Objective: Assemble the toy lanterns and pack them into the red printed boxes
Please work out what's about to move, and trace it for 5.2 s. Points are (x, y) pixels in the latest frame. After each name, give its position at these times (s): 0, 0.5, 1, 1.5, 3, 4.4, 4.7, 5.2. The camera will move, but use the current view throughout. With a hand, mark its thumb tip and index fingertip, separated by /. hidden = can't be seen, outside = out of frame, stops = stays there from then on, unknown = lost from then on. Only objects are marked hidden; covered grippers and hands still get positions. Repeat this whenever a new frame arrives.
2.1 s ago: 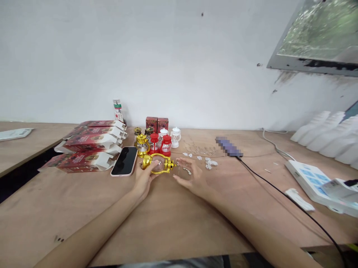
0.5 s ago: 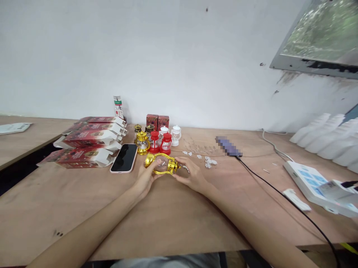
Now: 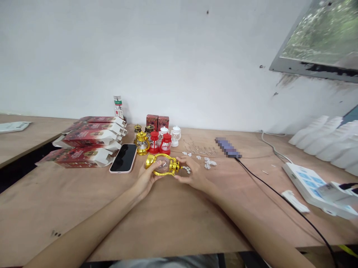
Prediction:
gold toy lantern: (163, 165) (163, 161) (169, 161) (172, 163) (173, 155) (174, 152) (170, 152) (170, 152)
left hand: (162, 161)/(161, 157) (159, 159)/(161, 155) (168, 166)/(157, 161) (172, 174)/(166, 161) (164, 190)/(160, 170) (173, 165)/(170, 151) (165, 180)/(160, 156) (133, 168)/(136, 155)
right hand: (175, 175)/(175, 161) (179, 167)/(177, 157) (190, 149)/(195, 145) (188, 140)/(187, 136) (172, 154)/(170, 157) (173, 167)/(169, 166) (174, 168)/(168, 165) (171, 173)/(173, 177)

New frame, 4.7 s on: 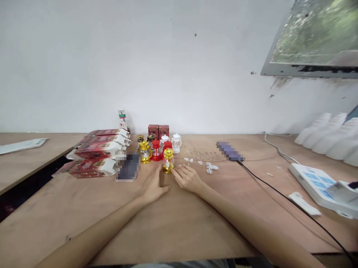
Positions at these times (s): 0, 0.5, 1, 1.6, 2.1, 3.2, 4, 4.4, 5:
red printed box: (89, 167) (89, 167) (83, 169) (148, 164) (148, 169) (147, 175) (147, 176) (146, 177) (150, 178)
left hand: (169, 187)/(163, 164) (138, 176)/(141, 164) (97, 174)/(107, 164) (155, 171)/(155, 158) (163, 178)/(166, 168) (168, 182)/(168, 174) (164, 181)/(167, 174) (170, 188)/(173, 173) (167, 184)/(169, 175)
right hand: (176, 175)/(171, 172) (175, 179)/(177, 184) (180, 172)/(177, 172) (175, 182)/(172, 171) (175, 183)/(170, 183) (172, 179)/(174, 173) (178, 177)/(170, 174) (171, 183)/(173, 179) (171, 184)/(174, 175)

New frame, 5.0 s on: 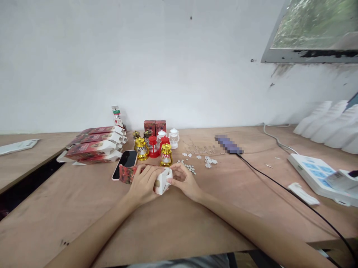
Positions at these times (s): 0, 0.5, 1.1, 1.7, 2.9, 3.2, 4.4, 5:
gold toy lantern: (166, 155) (166, 155) (166, 155) (166, 155) (160, 146) (161, 148) (167, 169) hidden
red printed box: (143, 177) (153, 180) (149, 169) (156, 166) (163, 169) (163, 170) (168, 180) (168, 178)
left hand: (164, 181)/(166, 172) (169, 190)/(169, 178) (153, 167)/(139, 147) (158, 172)/(139, 159) (163, 179)/(148, 163) (163, 179)/(150, 162) (162, 188)/(162, 164) (166, 190)/(164, 165)
right hand: (168, 181)/(171, 171) (171, 194)/(164, 171) (169, 183)/(160, 183) (175, 162)/(172, 156) (159, 129)/(163, 131) (149, 148)/(157, 137) (158, 158)/(154, 137) (167, 170)/(159, 167)

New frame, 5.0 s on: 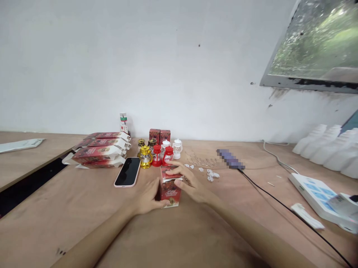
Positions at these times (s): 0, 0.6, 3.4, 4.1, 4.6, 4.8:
red printed box: (171, 188) (173, 187) (174, 136) stops
left hand: (170, 201)/(168, 174) (174, 208)/(174, 186) unknown
right hand: (175, 179)/(166, 175) (175, 196)/(167, 183) unknown

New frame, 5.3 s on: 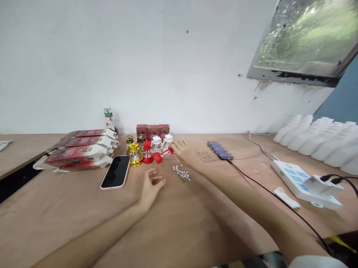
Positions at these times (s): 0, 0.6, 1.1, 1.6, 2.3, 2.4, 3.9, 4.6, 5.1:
red toy lantern: (163, 155) (151, 168) (112, 159) (157, 169) (157, 167) (157, 167) (159, 173) (160, 175) (154, 168)
left hand: (165, 180)/(156, 171) (165, 174)/(158, 165) (130, 161)/(122, 157) (164, 176)/(160, 164) (165, 176)/(159, 165) (165, 176)/(158, 163) (163, 179)/(161, 165) (162, 183)/(163, 168) (162, 172)/(156, 163)
right hand: (171, 151)/(170, 151) (182, 189)/(183, 169) (176, 172)/(173, 166) (174, 169)/(172, 172) (174, 169)/(172, 171) (175, 168)/(172, 169) outside unknown

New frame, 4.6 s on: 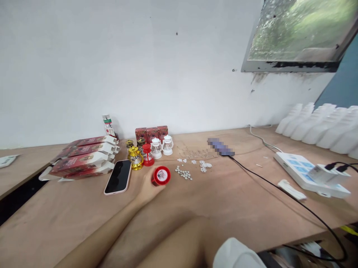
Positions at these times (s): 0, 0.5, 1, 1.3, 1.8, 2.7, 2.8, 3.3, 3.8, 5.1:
red toy lantern: (161, 176) (155, 171) (161, 175) (161, 174) (164, 177) stops
left hand: (163, 184)/(164, 170) (163, 174)/(156, 166) (169, 181)/(160, 170) (167, 180)/(163, 167) (169, 182)/(165, 168) stops

